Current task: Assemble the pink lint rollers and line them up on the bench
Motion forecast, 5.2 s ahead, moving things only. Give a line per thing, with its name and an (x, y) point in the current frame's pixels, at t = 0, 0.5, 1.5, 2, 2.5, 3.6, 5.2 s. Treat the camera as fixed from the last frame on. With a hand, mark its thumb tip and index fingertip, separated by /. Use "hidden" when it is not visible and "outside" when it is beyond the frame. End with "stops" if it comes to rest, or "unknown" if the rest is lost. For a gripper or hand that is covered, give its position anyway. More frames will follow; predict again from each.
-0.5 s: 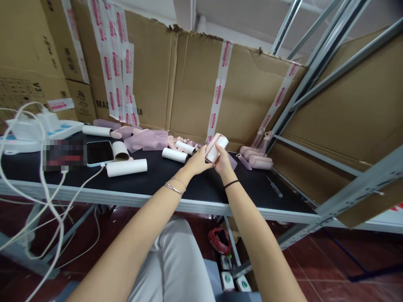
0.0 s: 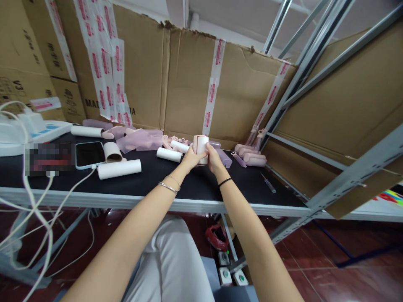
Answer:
white roller head in pink frame: (201, 148) (191, 145) (195, 149) (196, 145) (197, 150) (196, 151) (185, 143)
pink handle with loop: hidden (210, 146) (247, 141) (223, 143) (228, 142) (226, 145) (199, 123)
left hand: (209, 152)/(199, 149) (186, 140)/(189, 144) (186, 139)/(191, 141) (195, 139)/(197, 141) (202, 141)/(198, 143) (205, 144)/(198, 143) (178, 134)/(182, 136)
right hand: (206, 142)/(201, 145) (219, 147)/(217, 145) (239, 147)/(233, 147) (213, 142)/(210, 146) (214, 143)/(215, 144) (208, 141)/(210, 149) (217, 156)/(223, 152)

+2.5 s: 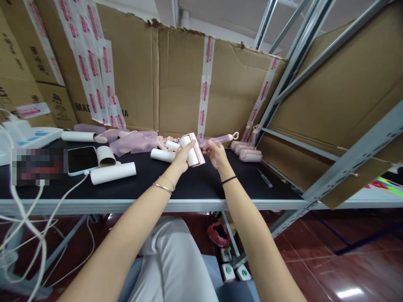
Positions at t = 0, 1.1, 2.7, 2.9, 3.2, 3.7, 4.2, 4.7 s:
white roller head in pink frame: (192, 149) (191, 150) (180, 144) (174, 143) (184, 143) (195, 137) (198, 139) (199, 141)
pink handle with loop: (220, 140) (219, 143) (192, 122) (178, 118) (189, 117) (170, 128) (171, 129) (179, 139)
translucent purple roller cover: (219, 157) (219, 157) (214, 151) (207, 140) (208, 142) (207, 140) stops
left hand: (196, 140)/(193, 143) (199, 143)/(192, 142) (172, 134)/(177, 136) (168, 135)/(169, 137) (177, 133)/(173, 138) (193, 140)/(188, 137) (192, 138)/(187, 138) (204, 157)/(194, 145)
right hand: (208, 141)/(209, 142) (203, 140)/(205, 148) (213, 155)/(219, 150) (204, 146)/(205, 143) (202, 145)/(198, 140) (205, 142)/(204, 139) (200, 143)/(199, 140) unknown

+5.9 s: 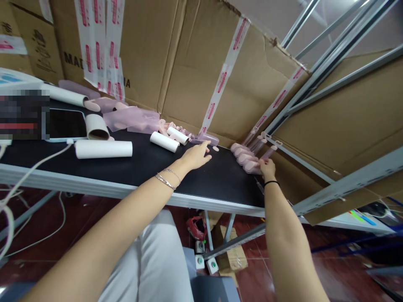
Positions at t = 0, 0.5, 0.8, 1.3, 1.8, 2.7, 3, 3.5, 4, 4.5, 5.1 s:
white lint roll: (164, 142) (164, 142) (161, 141) (161, 142) (157, 140) (195, 137) (199, 134) (209, 130) (224, 131) (204, 142) (197, 144)
pink oval end cap: (215, 148) (215, 148) (215, 148) hidden hidden (199, 134) (201, 134) (201, 119) (218, 118) (204, 130) (197, 133)
slim clear-handled screwdriver: hidden (262, 191) (259, 190) hidden hidden (254, 189) stops
left hand: (210, 158)/(212, 144) (200, 149)/(202, 142) (191, 151)/(191, 142) (191, 157)/(189, 150) (188, 134)/(189, 134) (193, 146)/(195, 124) (197, 136)/(195, 121) (179, 147)/(176, 146) (188, 158)/(189, 156) (179, 146)/(183, 141) (189, 133)/(198, 132)
right hand: (260, 161)/(261, 160) (254, 177)/(259, 177) (257, 189)/(255, 186) (215, 144)/(211, 137) (216, 154)/(215, 154) (200, 130)/(195, 131) (203, 129)/(199, 129) (198, 135)/(205, 135) (225, 130)/(217, 133) (189, 151)/(192, 141) (183, 156)/(185, 142)

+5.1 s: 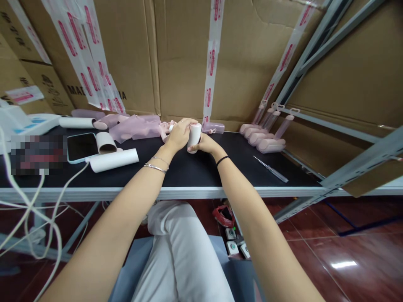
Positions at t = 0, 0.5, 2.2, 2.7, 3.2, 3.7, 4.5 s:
white lint roll: (194, 137) (192, 137) (194, 141) (187, 134) (187, 133) (187, 131) (182, 128)
pink roller frame: hidden hidden hidden hidden (209, 111) (196, 121) (190, 126)
left hand: (187, 127)/(197, 124) (185, 127)/(195, 125) (179, 137)/(177, 131) (175, 129)/(178, 127) (202, 134)/(203, 121) (194, 148)/(185, 118) (190, 127)/(182, 122)
right hand: (188, 151)/(188, 137) (186, 151)/(186, 137) (180, 120)/(183, 126) (182, 134)/(189, 119) (213, 111)/(205, 116) (196, 127)/(196, 128) (187, 130)/(188, 131)

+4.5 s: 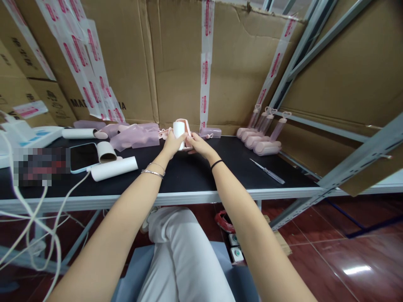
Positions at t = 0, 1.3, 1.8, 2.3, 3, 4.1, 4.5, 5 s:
white lint roll: (179, 134) (163, 127) (163, 127) (171, 128) (166, 131) (171, 131) (178, 133) (175, 131)
pink roller frame: (187, 133) (173, 127) (174, 126) (180, 127) (174, 130) (180, 131) (185, 135) (182, 133)
left hand: (187, 134)/(179, 129) (167, 121)/(168, 127) (168, 119)/(169, 125) (172, 120)/(175, 126) (167, 121)/(169, 129) (173, 122)/(175, 128) (182, 126)/(182, 130) (178, 125)/(178, 129)
right hand: (184, 136)/(185, 138) (168, 141)/(169, 137) (169, 140)/(171, 136) (176, 137)/(177, 136) (203, 147)/(200, 132) (191, 135)/(188, 137) (194, 135)/(191, 140) (194, 134)/(190, 139)

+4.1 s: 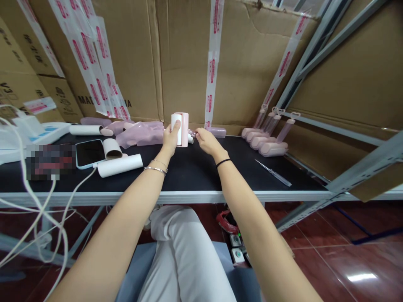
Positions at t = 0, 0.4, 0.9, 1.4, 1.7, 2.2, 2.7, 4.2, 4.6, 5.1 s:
white lint roll: (176, 129) (184, 132) (180, 130) (181, 132) (182, 131) (184, 134) (189, 129) (187, 123) hidden hidden
pink roller frame: (185, 129) (191, 134) (188, 131) (187, 135) (188, 134) (191, 136) (195, 133) (194, 123) (227, 136) (230, 137)
pink handle with loop: (195, 133) (198, 136) (198, 137) (196, 137) (196, 136) (198, 139) (204, 138) (210, 115) (237, 121) (242, 123)
translucent purple roller cover: hidden hidden hidden hidden hidden (129, 138) (128, 138) (186, 124) (223, 140) (225, 140)
left hand: (179, 120)/(180, 126) (188, 125)/(187, 129) (184, 123)/(184, 128) (186, 125)/(184, 130) (188, 127)/(185, 128) (188, 125)/(189, 129) (156, 134)/(139, 122) (194, 131)/(181, 115) (199, 156)/(198, 136) (201, 160)/(200, 144)
right hand: (196, 134)/(193, 136) (199, 134)/(196, 139) (200, 133)/(195, 138) (198, 136)/(194, 138) (199, 138)/(194, 138) (197, 136)/(193, 138) (201, 133)/(198, 136) (199, 123)/(195, 126) (231, 130)/(234, 130) (235, 134)/(238, 132)

